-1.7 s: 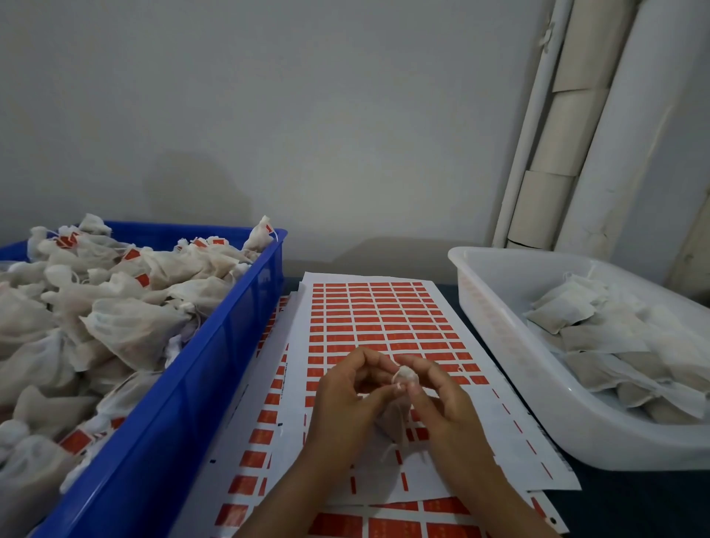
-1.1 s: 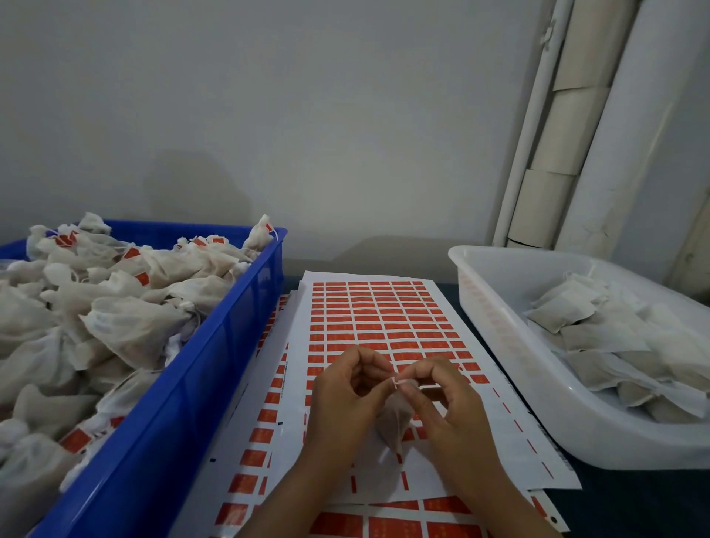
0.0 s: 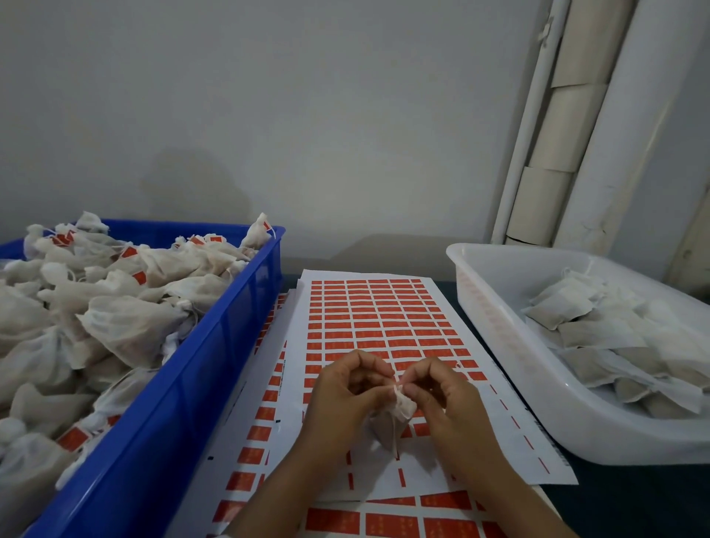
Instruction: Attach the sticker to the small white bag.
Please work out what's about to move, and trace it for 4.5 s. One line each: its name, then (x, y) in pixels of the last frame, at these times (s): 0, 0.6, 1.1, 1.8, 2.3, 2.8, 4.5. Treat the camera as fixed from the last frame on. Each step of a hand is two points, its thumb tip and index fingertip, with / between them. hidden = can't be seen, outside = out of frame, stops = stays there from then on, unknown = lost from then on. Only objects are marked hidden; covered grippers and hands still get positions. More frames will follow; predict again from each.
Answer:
small white drawstring bag: (393, 419) (403, 402) (377, 406) (372, 415) (375, 420) (377, 420) (279, 418)
left hand: (394, 387)/(393, 373) (434, 404)/(420, 373) (388, 361)/(398, 368) (387, 367)/(388, 372) (399, 376)/(399, 378) (402, 376)/(398, 378) (272, 374)/(268, 374)
right hand: (400, 381)/(398, 388) (427, 365)/(420, 363) (398, 382)/(403, 386) (416, 368)/(415, 356) (391, 392)/(391, 394) (389, 392)/(387, 389) (372, 466)/(385, 385)

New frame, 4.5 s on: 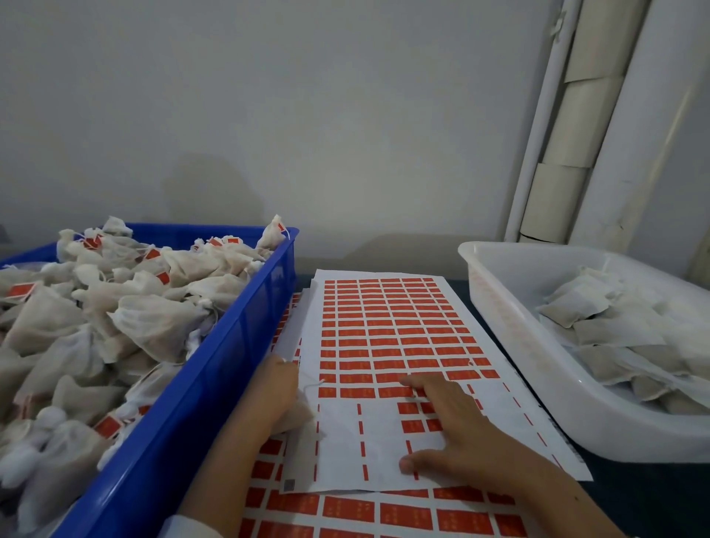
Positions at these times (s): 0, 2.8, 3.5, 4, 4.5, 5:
small white drawstring bag: (295, 413) hidden hidden (384, 397) (382, 387) (283, 413)
sheet of red stickers: (395, 343) (411, 340) (409, 341) stops
left hand: (288, 370)/(284, 370) (391, 403)/(389, 394) (417, 384)/(398, 394) (399, 402)/(387, 400) (397, 390)/(396, 373) (327, 374)/(292, 380)
right hand: (386, 459)/(398, 381) (394, 399)/(401, 402) (398, 388)/(403, 400) (392, 393)/(397, 400) (413, 381)/(415, 393) (415, 377)/(418, 388)

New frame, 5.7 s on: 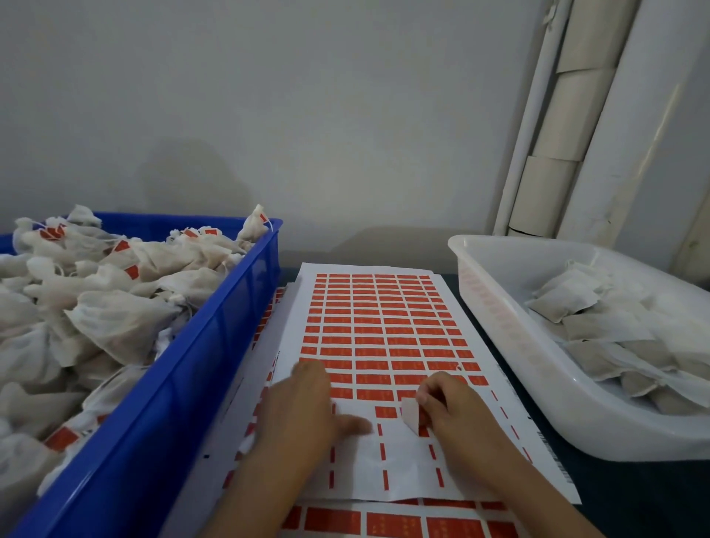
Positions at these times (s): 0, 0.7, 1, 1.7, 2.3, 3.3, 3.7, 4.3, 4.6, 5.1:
small white drawstring bag: (311, 430) (362, 444) (364, 428) (364, 432) (363, 436) (368, 440) stops
small red sticker: (412, 414) (423, 365) (427, 353) (422, 342) (420, 338) (406, 370) stops
left hand: (375, 420)/(337, 373) (379, 348)/(385, 373) (373, 371)/(382, 394) (375, 359)/(377, 359) (386, 365)/(388, 364) (394, 372)/(396, 382) (394, 372)/(396, 383) (394, 374)/(399, 382) (393, 375)/(403, 385) (399, 371)/(404, 383)
right hand: (417, 380)/(417, 393) (438, 358)/(429, 361) (426, 362)/(422, 363) (418, 369)/(410, 358) (401, 377)/(401, 380) (410, 370)/(423, 367) (411, 373)/(421, 369) (409, 375)/(417, 372) (409, 375)/(412, 368) (407, 376)/(402, 367)

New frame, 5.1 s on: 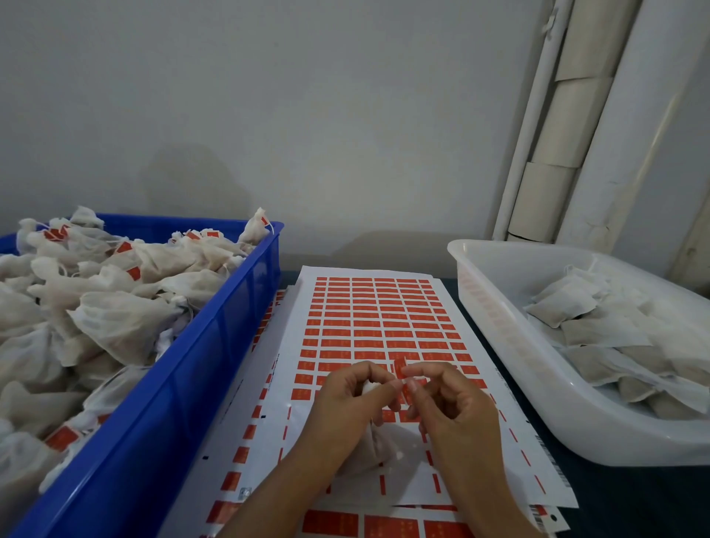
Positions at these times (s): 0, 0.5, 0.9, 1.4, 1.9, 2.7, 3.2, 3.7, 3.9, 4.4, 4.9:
left hand: (398, 374)/(403, 385) (395, 372)/(395, 384) (393, 370)/(396, 384) (396, 372)/(399, 384) (399, 377)/(402, 387) (399, 377)/(400, 387) (394, 375)/(396, 386) (396, 374)/(399, 386) (395, 372)/(403, 388) (389, 357)/(393, 372) (387, 361)/(391, 375)
right hand: (405, 378)/(401, 369) (416, 372)/(418, 355) (409, 372)/(405, 370) (412, 372)/(408, 380) (423, 369)/(417, 380) (422, 370)/(419, 381) (425, 366)/(417, 368) (405, 382)/(406, 383) (407, 382)/(407, 385) (413, 381)/(408, 365) (403, 388)/(412, 350)

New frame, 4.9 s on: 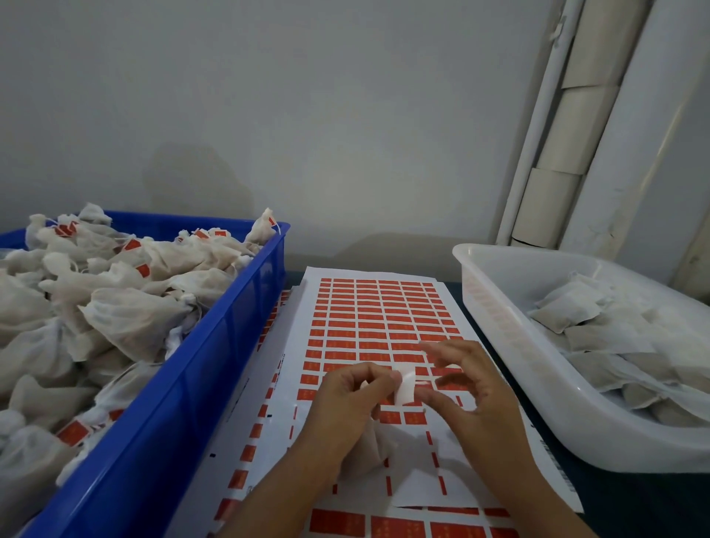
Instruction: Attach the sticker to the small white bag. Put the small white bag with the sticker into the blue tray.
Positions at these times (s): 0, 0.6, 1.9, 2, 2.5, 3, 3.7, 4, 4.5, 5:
small white drawstring bag: (368, 446) (370, 445) (366, 448) (367, 447) (365, 446) (366, 450) (372, 442) (369, 437) (359, 433) (364, 427)
small red sticker: (405, 386) (407, 382) (412, 388) (413, 388) (409, 392) (409, 396) (411, 402) (407, 393) (415, 387) (413, 390)
left hand: (394, 363)/(398, 377) (395, 369)/(397, 374) (399, 380)/(402, 386) (399, 379)/(401, 386) (397, 380)/(402, 390) (413, 390)/(415, 395) (414, 398)/(415, 402) (401, 388)/(401, 397) (378, 393)/(368, 372) (374, 446)/(366, 417)
right hand: (411, 390)/(420, 353) (411, 389)/(409, 386) (416, 383)/(416, 387) (416, 382)/(416, 389) (412, 387)/(410, 395) (411, 391)/(405, 410) (414, 383)/(405, 406) (412, 381)/(405, 403) (417, 381)/(411, 403) (417, 385)/(414, 414)

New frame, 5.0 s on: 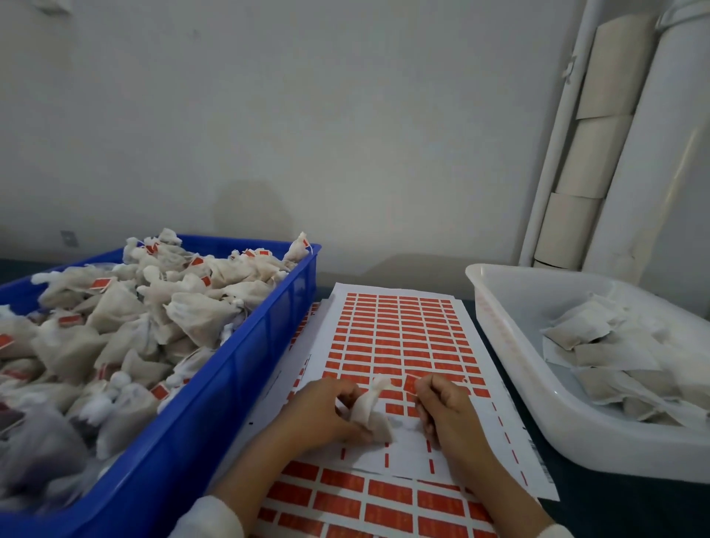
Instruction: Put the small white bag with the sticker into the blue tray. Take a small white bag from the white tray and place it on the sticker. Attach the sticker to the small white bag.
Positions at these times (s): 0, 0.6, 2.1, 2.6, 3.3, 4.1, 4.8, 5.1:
small white drawstring bag: (371, 413) (251, 234) hidden hidden hidden hidden hidden hidden
small red sticker: (412, 384) (245, 217) hidden hidden hidden hidden hidden hidden
small white flat bag: hidden hidden hidden hidden (620, 353) (426, 349) (378, 362) (366, 364)
left hand: (378, 428)/(373, 405) (248, 239)/(241, 248) (391, 369)/(385, 368) (400, 364)/(390, 362) (398, 360)/(389, 359) (383, 316)/(403, 333) (364, 341)/(368, 346) (364, 342)/(367, 344)
right hand: (416, 380)/(412, 403) (424, 374)/(409, 393) (448, 325)/(443, 329) (612, 328)/(607, 326) (618, 344)/(620, 347) (445, 320)/(440, 320) (413, 366)/(413, 365) (453, 367)/(447, 365)

